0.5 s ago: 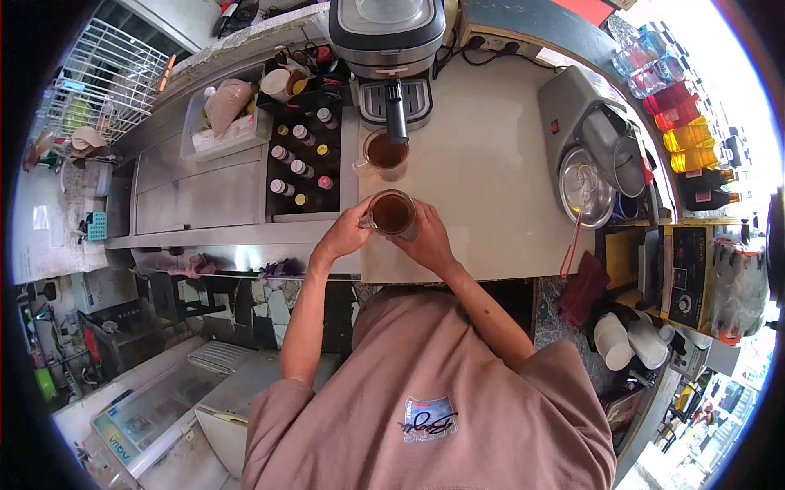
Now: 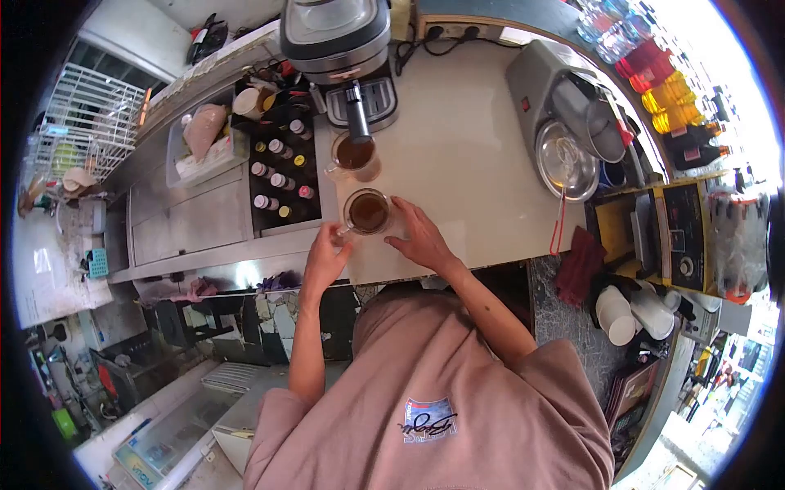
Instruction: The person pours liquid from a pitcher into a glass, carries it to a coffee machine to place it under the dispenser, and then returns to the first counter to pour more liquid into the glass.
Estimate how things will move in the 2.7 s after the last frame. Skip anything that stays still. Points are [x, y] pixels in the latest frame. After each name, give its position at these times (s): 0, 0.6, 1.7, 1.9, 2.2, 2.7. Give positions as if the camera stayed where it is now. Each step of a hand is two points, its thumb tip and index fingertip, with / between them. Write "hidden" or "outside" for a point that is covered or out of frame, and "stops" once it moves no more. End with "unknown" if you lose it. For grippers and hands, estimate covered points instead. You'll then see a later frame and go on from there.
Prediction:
glass mug of brown tea: [367, 212] [633, 270] stops
empty clear glass mug: hidden hidden hidden hidden [559, 489] [533, 467]
left hand: [348, 242]/[340, 225] [507, 295]/[500, 289] [568, 403]/[565, 407] stops
right hand: [388, 239]/[395, 199] [510, 305]/[515, 294] [559, 482]/[558, 486] [564, 479]/[561, 477] [556, 483]/[550, 484] [529, 473]/[525, 469]

